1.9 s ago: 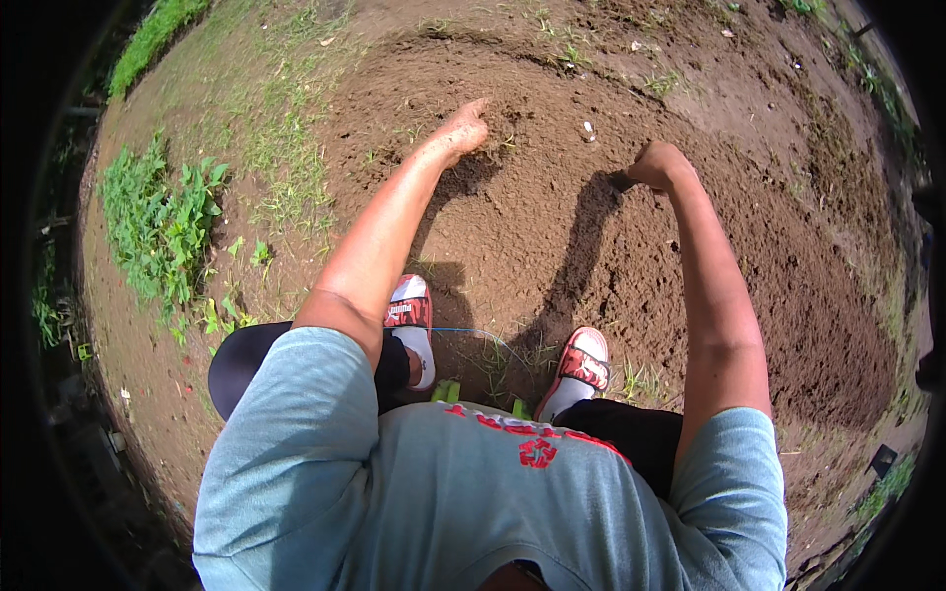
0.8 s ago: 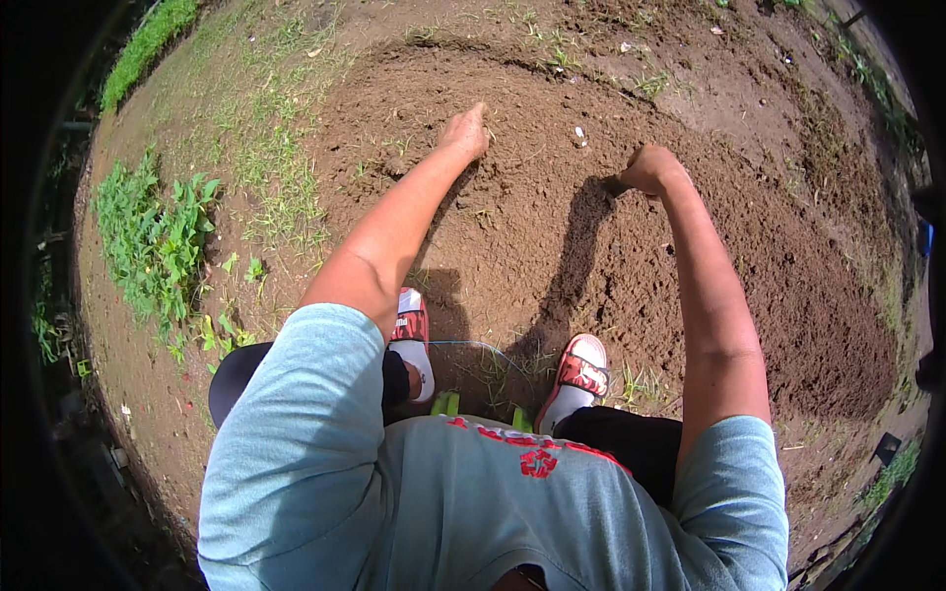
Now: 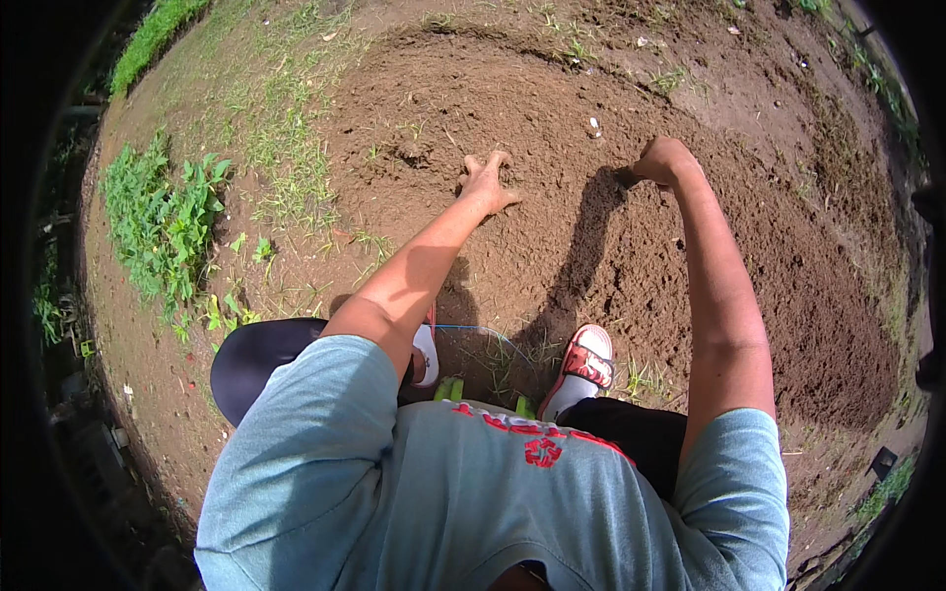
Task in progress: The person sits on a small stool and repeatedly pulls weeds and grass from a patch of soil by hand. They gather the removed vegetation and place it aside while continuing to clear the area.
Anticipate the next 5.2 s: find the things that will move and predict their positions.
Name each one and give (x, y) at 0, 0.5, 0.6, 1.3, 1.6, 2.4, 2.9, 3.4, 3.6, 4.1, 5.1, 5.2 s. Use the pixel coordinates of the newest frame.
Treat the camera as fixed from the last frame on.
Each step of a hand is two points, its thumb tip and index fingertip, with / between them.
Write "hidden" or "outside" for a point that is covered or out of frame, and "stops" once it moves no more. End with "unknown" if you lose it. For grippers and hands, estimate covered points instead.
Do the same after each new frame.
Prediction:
clump of grass with soil: (412, 154) (412, 154) (412, 154) (412, 154) (406, 148) (491, 105) (521, 187) (438, 101) (457, 91) (457, 144) (495, 179) (501, 185)
left hand: (519, 197)/(504, 165) (477, 163)/(483, 142) (484, 157)/(486, 137) (388, 102)/(353, 120) (437, 112)/(399, 128) (493, 113)/(516, 96) (535, 207)/(547, 187) (469, 102)/(432, 95) (480, 108)/(460, 70) (519, 190)/(503, 145) (504, 190)/(496, 171) (510, 199)/(511, 182)

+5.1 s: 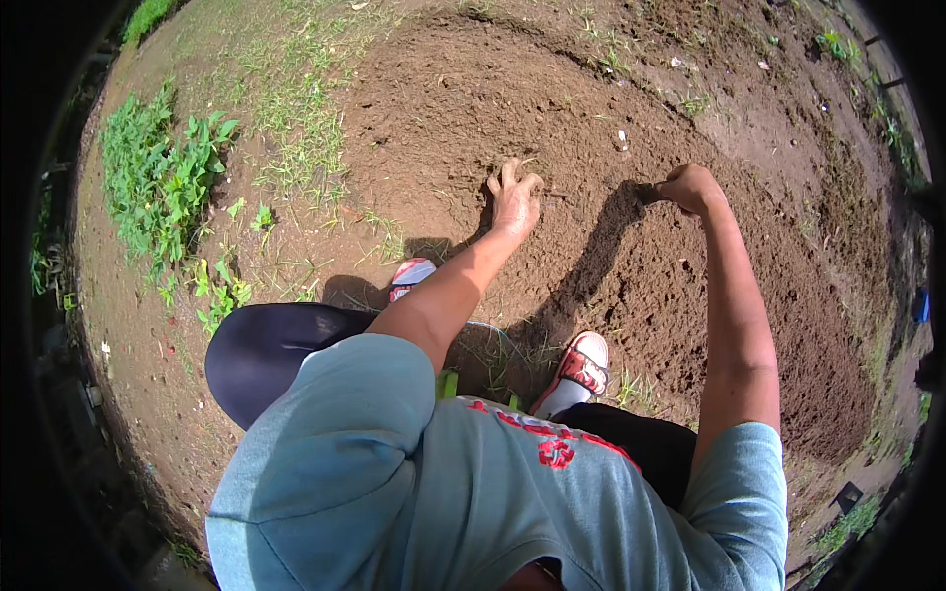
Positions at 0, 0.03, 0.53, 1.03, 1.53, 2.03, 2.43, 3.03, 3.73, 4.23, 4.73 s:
clump of grass with soil: (517, 171) (523, 178) (471, 134) (474, 211) hidden hidden hidden hidden hidden hidden hidden
left hand: (523, 183)/(517, 163) (528, 193)/(531, 176) (472, 137)/(473, 123) (518, 207)/(490, 188) outside (503, 147)/(491, 139) (523, 168)/(535, 162) (557, 149)/(571, 143) (496, 107)/(490, 89) (460, 92)/(457, 79) (492, 95)/(490, 77)

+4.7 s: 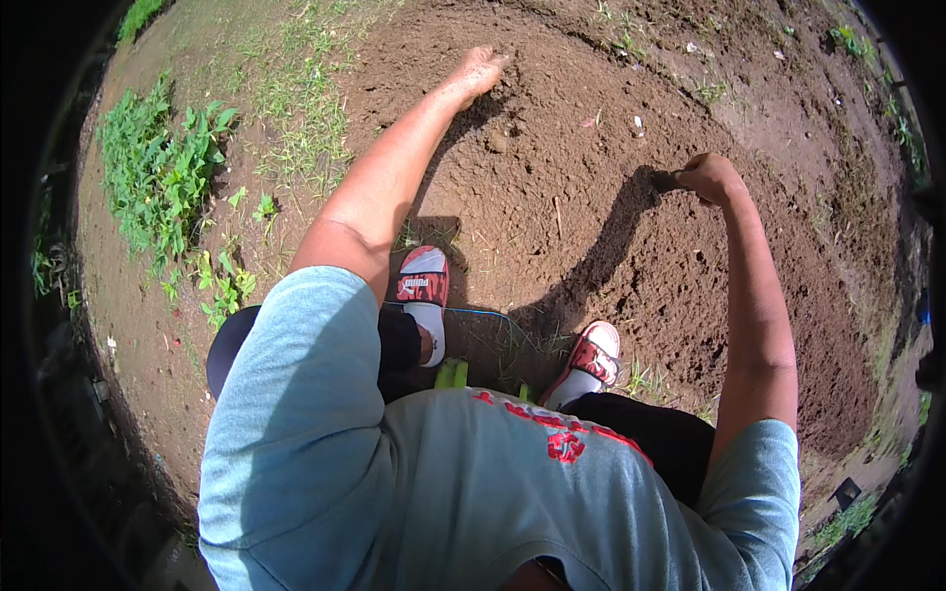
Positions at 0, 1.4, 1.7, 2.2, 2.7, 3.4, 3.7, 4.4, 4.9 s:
digging knife with black handle: (664, 180) (663, 180) (663, 181) (663, 181) (666, 182) (674, 219) (712, 245) (532, 190) (474, 192)
left hand: (503, 82)/(499, 63) (497, 176)/(499, 165) (538, 76)/(539, 66) (424, 18)/(409, 12) (470, 96)/(467, 77) outside outside outside (501, 90)/(494, 89)
right hand: (679, 177)/(690, 185) (678, 174)/(686, 183) (679, 176)/(685, 181) (679, 179)/(686, 180) (683, 185)/(689, 177) (672, 233)/(686, 217) (714, 267)/(726, 244) (548, 193)/(557, 161) (487, 198)/(496, 191)

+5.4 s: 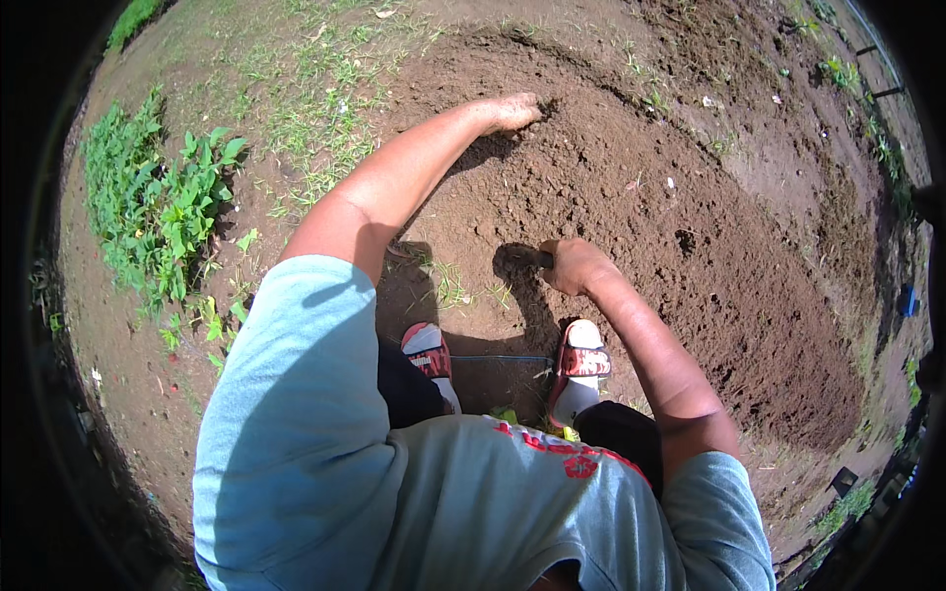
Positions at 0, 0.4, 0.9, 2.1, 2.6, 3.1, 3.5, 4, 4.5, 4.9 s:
digging knife with black handle: (541, 259) (543, 294) (478, 277) (400, 272) (394, 262) (429, 264) (546, 267) (528, 272) (525, 263) (516, 245)
small tuft of grass with roots: hidden hidden (370, 182) (373, 173) (372, 164) (430, 168) (451, 161) (449, 126) (438, 136) (442, 123)
left hand: (535, 130)/(533, 118) (572, 93)/(573, 70) (335, 163)/(333, 157) (366, 180)/(367, 171) (369, 180)/(368, 154) (410, 192)/(435, 167) (452, 191)/(451, 155) (451, 149)/(458, 132) (442, 135)/(423, 135) (443, 132)/(446, 114)
right hand: (553, 276)/(555, 261) (547, 316)/(550, 280) (480, 296)/(475, 254) (396, 307)/(415, 255) (394, 281)/(407, 233) (444, 300)/(444, 244) (568, 295)/(553, 258) (539, 307)/(542, 277) (541, 300)/(536, 266) (529, 263)/(527, 241)

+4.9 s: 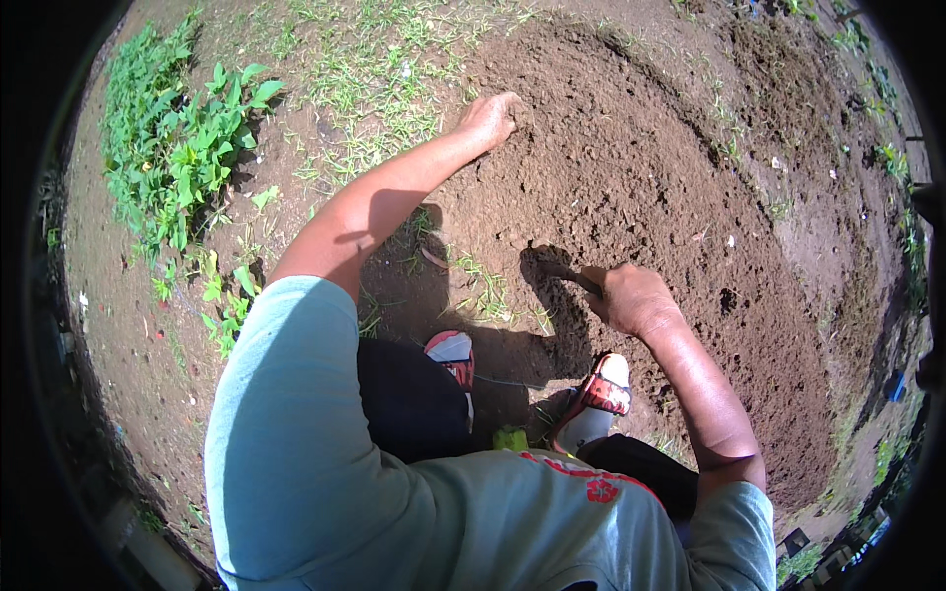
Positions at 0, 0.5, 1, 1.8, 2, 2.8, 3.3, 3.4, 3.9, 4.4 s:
digging knife with black handle: (579, 278) (579, 280) (569, 281) (569, 283) (571, 283) (568, 285) (568, 288) (570, 291) (602, 278) (461, 116)
small tuft of grass with roots: (514, 115) (494, 150) (541, 139) (506, 104) (504, 153) (553, 120) (544, 143) (582, 124) hidden hidden
left hand: (515, 126)/(520, 106) (505, 162)/(503, 160) (530, 145)/(540, 138) (502, 112)/(513, 104) (516, 139)/(518, 131) (560, 127)/(551, 128) (544, 165)/(544, 148) (589, 150)/(586, 126) (371, 123)/(366, 107) (377, 178)/(371, 150)
right hand: (591, 301)/(591, 275) (590, 297)/(594, 282) (580, 305)/(590, 290) (581, 309)/(589, 292) (582, 307)/(591, 291) (594, 311)/(595, 313) (587, 314)/(590, 315) (583, 324)/(587, 313) (607, 297)/(620, 246) (445, 47)/(456, 48)

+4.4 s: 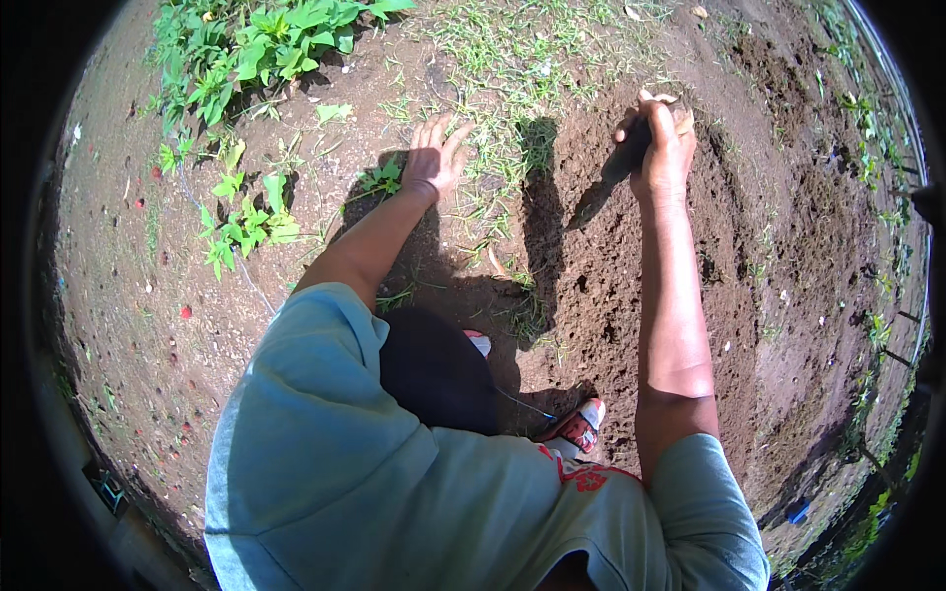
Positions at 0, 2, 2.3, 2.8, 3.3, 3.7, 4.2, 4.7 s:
digging knife with black handle: (618, 167) (636, 91) (636, 12) (603, 146) (613, 62) (666, 17) (507, 70) (675, 80)
right hand: (645, 103)/(646, 106) (661, 66)/(669, 65) outside (627, 124)/(642, 115) (619, 37)/(618, 38) outside (505, 60)/(526, 50) (701, 41)/(705, 41)

